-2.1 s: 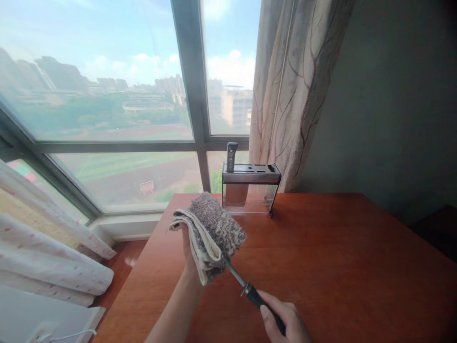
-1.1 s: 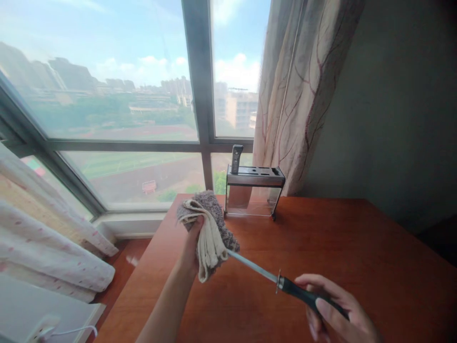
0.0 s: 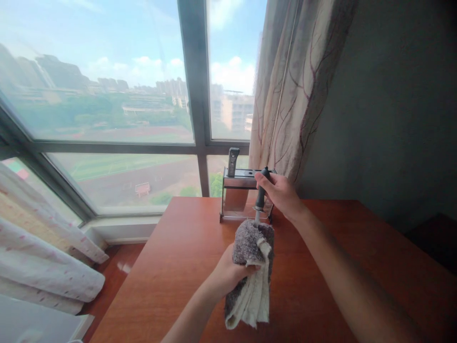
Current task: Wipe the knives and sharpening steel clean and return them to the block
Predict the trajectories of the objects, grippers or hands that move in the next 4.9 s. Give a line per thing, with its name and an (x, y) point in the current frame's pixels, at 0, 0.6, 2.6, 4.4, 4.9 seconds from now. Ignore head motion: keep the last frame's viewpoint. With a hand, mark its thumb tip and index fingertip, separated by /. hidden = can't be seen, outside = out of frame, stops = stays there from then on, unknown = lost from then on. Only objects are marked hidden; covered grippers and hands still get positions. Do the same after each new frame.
sharpening steel with black handle: (258, 216) (248, 211) (275, 200) (266, 228) (263, 240)
fluffy grey and cream cloth: (251, 269) (248, 259) (261, 242) (274, 229) (271, 229)
left hand: (261, 268)/(258, 247) (257, 253)/(253, 235) (260, 265)/(258, 275) (252, 287)/(243, 306) (247, 273)/(256, 290)
right hand: (258, 176)/(261, 190) (242, 190)/(252, 201) (268, 232)/(261, 229) (291, 213)/(273, 214) (287, 212)/(269, 216)

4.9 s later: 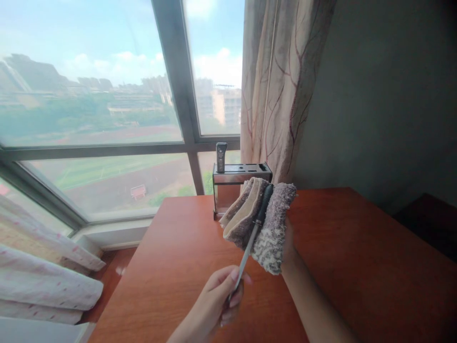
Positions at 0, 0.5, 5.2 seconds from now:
sharpening steel with black handle: (253, 235) (255, 244) (261, 265)
fluffy grey and cream cloth: (261, 224) (270, 219) (280, 227)
left hand: (238, 271)/(248, 287) (243, 278)/(241, 291) (249, 283)/(258, 305)
right hand: (277, 205)/(258, 211) (288, 205)/(263, 207) (297, 214)/(276, 211)

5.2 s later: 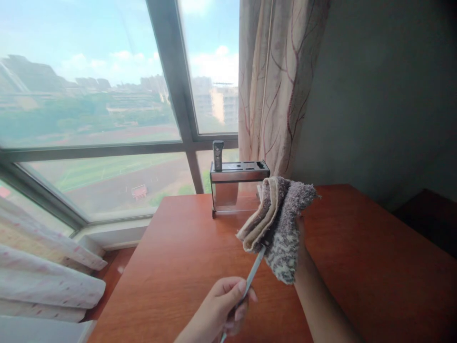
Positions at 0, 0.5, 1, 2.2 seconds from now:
sharpening steel with black handle: (258, 262) (246, 235) (261, 265) (251, 234)
fluffy grey and cream cloth: (277, 224) (271, 213) (283, 224) (269, 213)
left hand: (246, 280)/(255, 301) (231, 260)/(234, 252) (255, 281)/(259, 299) (254, 238)/(251, 254)
right hand: (293, 211)/(273, 208) (277, 205)/(274, 199) (292, 205)/(277, 207) (275, 207)/(267, 202)

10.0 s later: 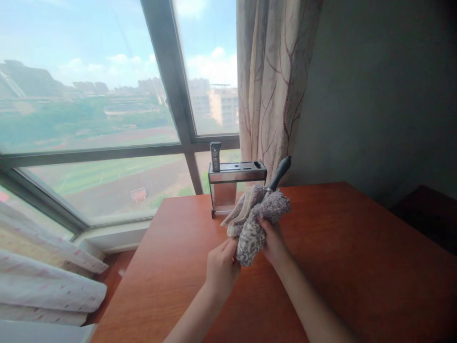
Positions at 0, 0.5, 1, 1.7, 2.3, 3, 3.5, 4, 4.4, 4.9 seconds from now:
sharpening steel with black handle: (268, 193) (283, 194) (286, 193) (283, 193) (269, 193) (273, 195) (275, 198) (266, 204) (266, 205) (264, 202)
fluffy grey and cream cloth: (256, 220) (268, 218) (272, 221) (264, 228) (257, 233) (262, 230) (267, 230) (269, 227) (284, 213) (268, 225)
left hand: (236, 255)/(243, 250) (252, 253)/(257, 253) (257, 255)/(259, 265) (258, 259)/(261, 270) (243, 264)/(247, 268) (260, 266)/(260, 270) (261, 266)/(266, 271) (257, 262)/(261, 277) (255, 260)/(257, 272) (254, 259)/(254, 272)
right hand: (257, 216)/(258, 208) (277, 205)/(272, 200) (279, 208)/(270, 207) unknown

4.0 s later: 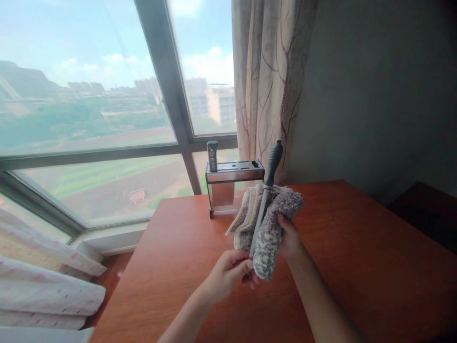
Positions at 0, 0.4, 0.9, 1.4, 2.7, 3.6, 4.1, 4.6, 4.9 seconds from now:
sharpening steel with black handle: (264, 203) (263, 205) (262, 201) (266, 192) (278, 188) (260, 190) (228, 211) (241, 209) (239, 204)
fluffy grey and cream cloth: (266, 227) (281, 213) (265, 224) (254, 233) (261, 226) (256, 239) (242, 262) (253, 261) (252, 261)
left hand: (255, 262)/(259, 277) (253, 260)/(255, 272) (252, 259)/(252, 272) (251, 255)/(253, 271) (247, 263)/(247, 267) (242, 261)/(242, 264) (224, 177)/(225, 182) (240, 185)/(240, 189) (235, 166)/(236, 173)
right hand: (275, 216)/(272, 210) (295, 205)/(287, 199) (278, 212)/(271, 208) (262, 225)/(257, 222) (268, 212)/(267, 205) (258, 225)/(253, 218) (239, 252)/(233, 234) (250, 231)/(242, 222) (250, 238)/(243, 226)

